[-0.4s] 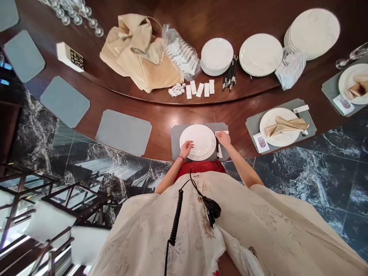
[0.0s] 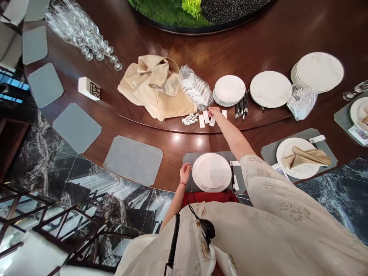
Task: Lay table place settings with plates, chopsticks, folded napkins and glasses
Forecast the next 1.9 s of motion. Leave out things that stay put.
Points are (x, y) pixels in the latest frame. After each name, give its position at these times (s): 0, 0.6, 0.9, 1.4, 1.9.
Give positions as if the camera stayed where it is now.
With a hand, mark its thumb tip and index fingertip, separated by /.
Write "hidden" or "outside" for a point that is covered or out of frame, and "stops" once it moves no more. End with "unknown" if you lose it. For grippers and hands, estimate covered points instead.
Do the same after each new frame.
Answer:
white wet-wipe packet with purple print: hidden hidden (214, 111) (198, 174) (188, 172)
left hand: (191, 163)/(190, 165) (187, 161)/(187, 163) (188, 160)/(189, 161) (198, 175)/(197, 170) (187, 174)/(184, 167)
right hand: (208, 110)/(207, 110) (208, 102)/(209, 105) (219, 105)/(220, 108) (195, 166)/(194, 165) (235, 177)/(234, 176)

